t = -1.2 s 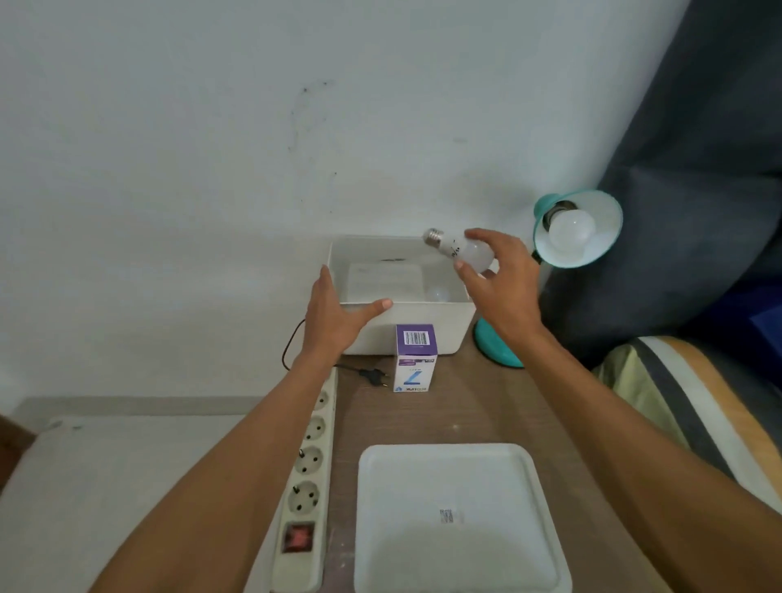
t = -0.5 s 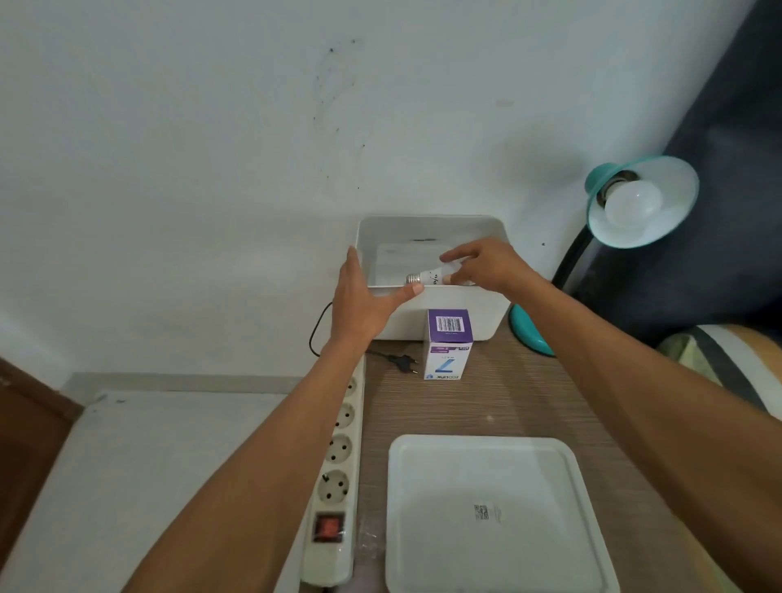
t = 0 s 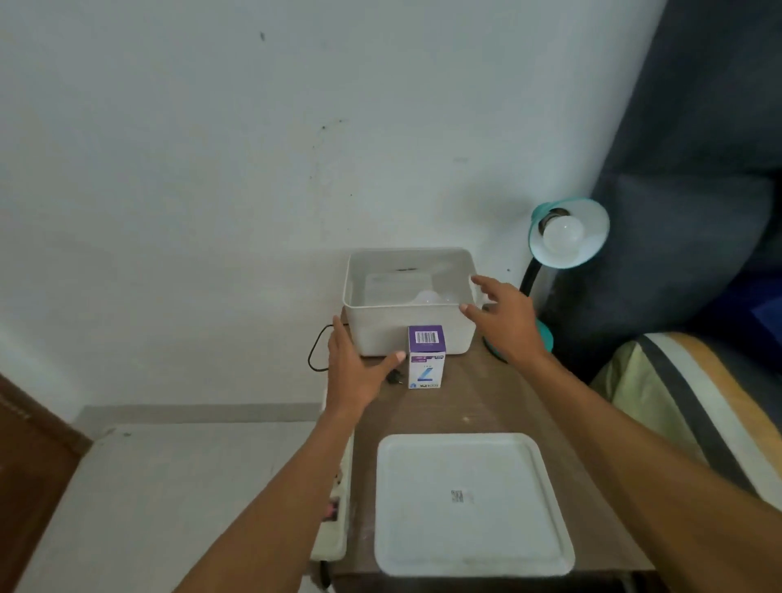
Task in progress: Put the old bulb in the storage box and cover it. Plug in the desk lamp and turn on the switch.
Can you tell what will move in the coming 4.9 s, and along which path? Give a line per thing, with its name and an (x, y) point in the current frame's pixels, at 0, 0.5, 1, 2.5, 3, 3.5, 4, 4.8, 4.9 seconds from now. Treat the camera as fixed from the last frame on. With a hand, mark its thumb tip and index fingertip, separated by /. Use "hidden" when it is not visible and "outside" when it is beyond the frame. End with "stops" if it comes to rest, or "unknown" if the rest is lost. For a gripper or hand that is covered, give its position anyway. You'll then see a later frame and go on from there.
white storage box lid: (468, 499) (468, 508) (471, 487) (415, 272) stops
black lamp plug with cord: (395, 378) (395, 378) (395, 378) (395, 378) (395, 378) (395, 378) (388, 374) (375, 368) (363, 369)
left hand: (408, 352)/(338, 314) (455, 519)/(392, 449) (452, 524)/(393, 439) (396, 285)/(362, 262) (401, 282)/(362, 266) (369, 345)/(329, 309) (361, 471)/(336, 408) (359, 477)/(323, 398) (360, 476)/(325, 397)
right hand: (462, 307)/(475, 279) (510, 508)/(539, 460) (519, 506)/(548, 457) (448, 273)/(474, 258) (444, 274)/(470, 259) (415, 283)/(418, 269) (372, 388)/(376, 365) (374, 376)/(374, 379) (354, 372)/(356, 368)

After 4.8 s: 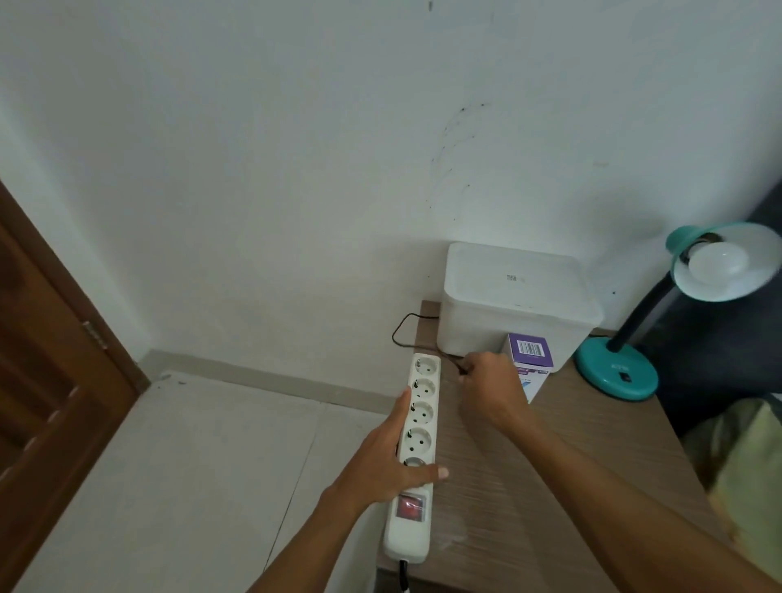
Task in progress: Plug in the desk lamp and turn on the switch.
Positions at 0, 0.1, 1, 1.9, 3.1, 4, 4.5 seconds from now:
black lamp plug with cord: (462, 367) (453, 366) (428, 383) (412, 387) stops
left hand: (448, 476)/(413, 386) (450, 475)/(415, 386) (449, 471)/(412, 387) (571, 519)/(551, 428) (648, 451)/(608, 360) stops
right hand: (465, 375)/(464, 378) (449, 366)/(452, 363) (423, 388)/(426, 386) (609, 479)/(611, 445) (625, 406)/(636, 374) stops

